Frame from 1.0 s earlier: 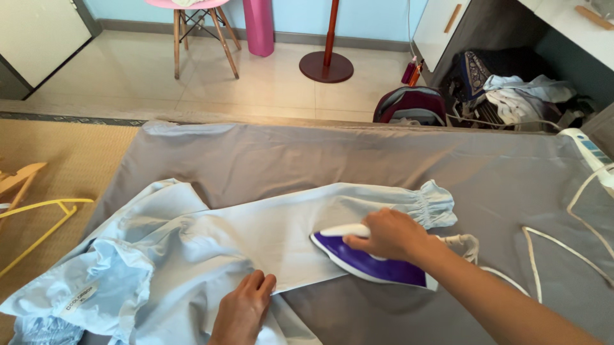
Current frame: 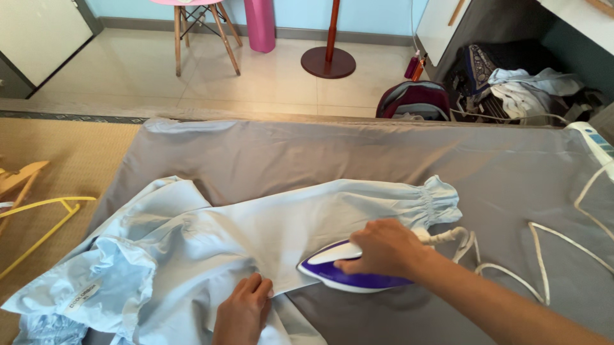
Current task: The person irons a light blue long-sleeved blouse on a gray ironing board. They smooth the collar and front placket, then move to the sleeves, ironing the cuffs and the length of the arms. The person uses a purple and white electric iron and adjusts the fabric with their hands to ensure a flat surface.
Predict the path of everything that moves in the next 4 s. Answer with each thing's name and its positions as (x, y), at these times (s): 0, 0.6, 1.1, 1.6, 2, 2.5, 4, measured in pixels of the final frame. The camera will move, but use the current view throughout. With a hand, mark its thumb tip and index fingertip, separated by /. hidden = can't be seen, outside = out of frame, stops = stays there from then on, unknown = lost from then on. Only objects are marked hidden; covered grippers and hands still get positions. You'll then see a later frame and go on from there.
purple and white iron: (363, 266) (409, 263) (406, 252) (419, 265) (402, 233) (422, 255) (401, 280)
light blue blouse: (203, 264) (206, 265) (216, 269) (210, 277) (210, 279) (207, 281) (210, 277)
left hand: (264, 303)/(269, 288) (267, 296)/(264, 292) (271, 296)/(267, 295) (265, 298)/(265, 294) (263, 302)/(267, 292) (260, 305)/(266, 294) (293, 275)/(293, 279)
right hand: (341, 269)/(369, 253) (384, 239)/(414, 241) (380, 219)/(405, 224) (396, 235)/(420, 245) (382, 203)/(402, 210) (403, 220)/(424, 228) (377, 258)/(395, 256)

